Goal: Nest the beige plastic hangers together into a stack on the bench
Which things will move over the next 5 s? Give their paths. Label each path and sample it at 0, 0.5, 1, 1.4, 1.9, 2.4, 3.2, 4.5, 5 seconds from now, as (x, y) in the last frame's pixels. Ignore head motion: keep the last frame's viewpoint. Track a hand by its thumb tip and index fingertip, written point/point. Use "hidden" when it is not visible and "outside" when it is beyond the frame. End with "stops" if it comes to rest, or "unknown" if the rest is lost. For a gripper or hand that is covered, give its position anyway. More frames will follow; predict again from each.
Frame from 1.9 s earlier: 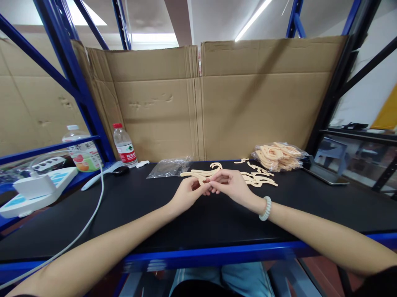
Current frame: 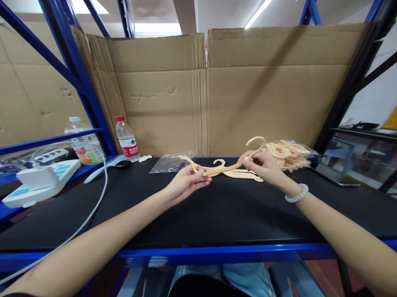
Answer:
beige plastic hanger: (241, 163) (240, 166) (238, 169) (235, 170) (241, 159) (229, 178) (227, 182) stops
beige hanger extension arm: (193, 164) (197, 167) (193, 165) (185, 163) (186, 166) (183, 185) (185, 178) stops
left hand: (206, 171)/(204, 173) (207, 177)/(203, 177) (206, 178)/(198, 175) (199, 173)/(193, 170) (210, 184)/(210, 183) (218, 204)/(225, 204) (219, 211)/(220, 214) (219, 212)/(226, 215) (219, 213)/(226, 215)
right hand: (242, 161)/(243, 168) (241, 165)/(238, 170) (239, 167)/(237, 174) (235, 170)/(234, 173) (239, 158)/(242, 159) (227, 177)/(228, 164) (208, 207)/(221, 203) (263, 166)/(265, 166) (256, 160)/(255, 163)

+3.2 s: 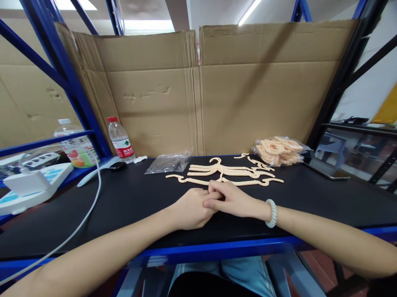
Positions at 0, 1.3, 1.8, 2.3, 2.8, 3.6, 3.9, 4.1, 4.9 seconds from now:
beige plastic hanger: (218, 170) (218, 170) (218, 170) (218, 170) (218, 170) (220, 166) (223, 153) (230, 148) (232, 151)
beige hanger extension arm: (255, 163) (254, 161) (252, 159) (210, 170) (199, 168) (181, 160) stops
left hand: (215, 209)/(216, 211) (215, 210)/(222, 212) (215, 210)/(222, 212) (213, 187)/(215, 173) (206, 171)/(206, 176) (195, 167)/(190, 162) (193, 164)/(189, 161) (193, 163)/(191, 162) (192, 166)/(186, 165)
right hand: (204, 205)/(216, 201) (258, 163)/(260, 162) (251, 157)/(251, 160) (224, 174)/(225, 175) (222, 179)/(222, 182) (229, 171)/(230, 172) (234, 162)/(234, 161) (238, 157)/(236, 156) (237, 160)/(238, 162)

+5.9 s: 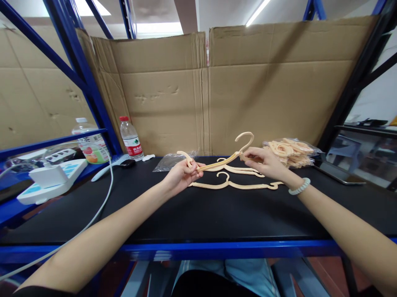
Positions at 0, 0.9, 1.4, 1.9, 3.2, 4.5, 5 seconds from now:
beige plastic hanger: (239, 153) (234, 155) (231, 152) (233, 164) (230, 177) (232, 178) (234, 180)
beige hanger extension arm: (189, 159) (182, 159) (178, 159) (187, 166) (172, 193) (189, 183) (190, 182)
left hand: (199, 166)/(195, 166) (195, 167)/(189, 164) (194, 164)/(187, 163) (201, 175)/(194, 172) (211, 187)/(220, 179) (223, 207)/(231, 197) (225, 217)/(229, 215)
right hand: (245, 161)/(243, 161) (241, 164)/(238, 164) (239, 162)/(235, 164) (235, 165)/(233, 169) (228, 176)/(229, 175) (231, 175)/(227, 171) (218, 198)/(213, 205)

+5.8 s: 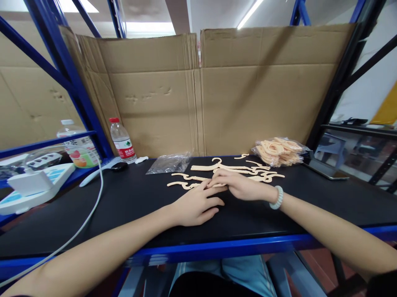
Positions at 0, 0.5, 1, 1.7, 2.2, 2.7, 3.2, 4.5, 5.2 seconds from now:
beige plastic hanger: (220, 166) (220, 166) (220, 166) (220, 166) (220, 166) (220, 166) (220, 165) (231, 149) (234, 151)
beige hanger extension arm: (254, 163) (252, 162) (252, 163) (239, 151) (217, 181) (214, 180) (191, 162) (179, 164) (185, 164)
left hand: (217, 210)/(225, 206) (216, 209)/(224, 207) (215, 209)/(224, 208) (216, 200)/(225, 193) (219, 190)/(216, 189) (216, 191)/(210, 183) (198, 167)/(194, 172) (194, 162)/(192, 165) (197, 169)/(191, 169)
right hand: (230, 184)/(209, 187) (257, 162)/(256, 164) (255, 160)/(253, 163) (237, 151)/(235, 145) (217, 174)/(219, 166) (218, 174)/(211, 160) (232, 171)/(231, 171) (239, 158)/(238, 160) (242, 158)/(242, 160)

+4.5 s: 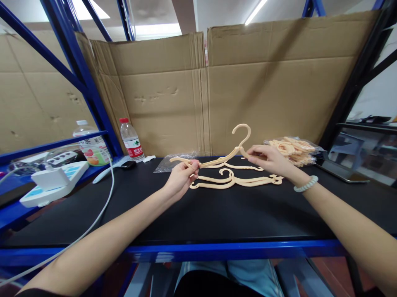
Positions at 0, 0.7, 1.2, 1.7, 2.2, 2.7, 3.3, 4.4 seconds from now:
beige plastic hanger: (239, 148) (242, 150) (240, 152) (229, 150) (239, 137) (230, 174) (234, 184) (233, 180)
beige hanger extension arm: (186, 163) (192, 163) (190, 163) (182, 162) (187, 148) (179, 198) (182, 193) (186, 185)
left hand: (200, 161)/(198, 164) (203, 169)/(197, 168) (201, 176)/(195, 173) (194, 170)/(190, 167) (201, 169)/(200, 171) (222, 209)/(226, 213) (220, 207)/(225, 209) (224, 204)/(224, 181)
right hand: (247, 157)/(246, 160) (249, 158)/(250, 160) (248, 159)/(247, 162) (243, 161)/(237, 158) (250, 154)/(244, 152) (238, 177)/(239, 180) (250, 190)/(248, 191) (253, 182)/(240, 176)

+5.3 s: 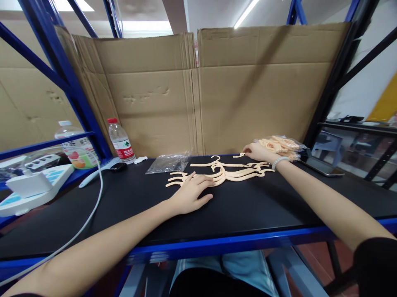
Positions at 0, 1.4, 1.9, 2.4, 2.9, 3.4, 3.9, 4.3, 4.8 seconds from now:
beige plastic hanger: (217, 162) (217, 162) (217, 162) (217, 153) (224, 138) (226, 155) (224, 159) (229, 162) (231, 161)
beige hanger extension arm: (241, 154) (213, 167) (200, 176) (193, 176) (183, 162) (176, 163) (187, 167) (186, 165) (178, 163)
left hand: (211, 196)/(218, 188) (212, 180)/(212, 172) (207, 175)/(207, 178) (200, 175)/(201, 178) (196, 167)/(186, 165) (191, 164)/(188, 165) (202, 169)/(198, 171) (201, 172)/(195, 172) (195, 166)/(192, 169)
right hand: (247, 153)/(243, 153) (215, 162)/(216, 160) (223, 155)/(223, 156) (229, 159)/(229, 160) (236, 149)/(233, 149) (234, 162)/(236, 166) (228, 165)/(224, 160) (228, 165)/(229, 167) (230, 162)/(233, 165)

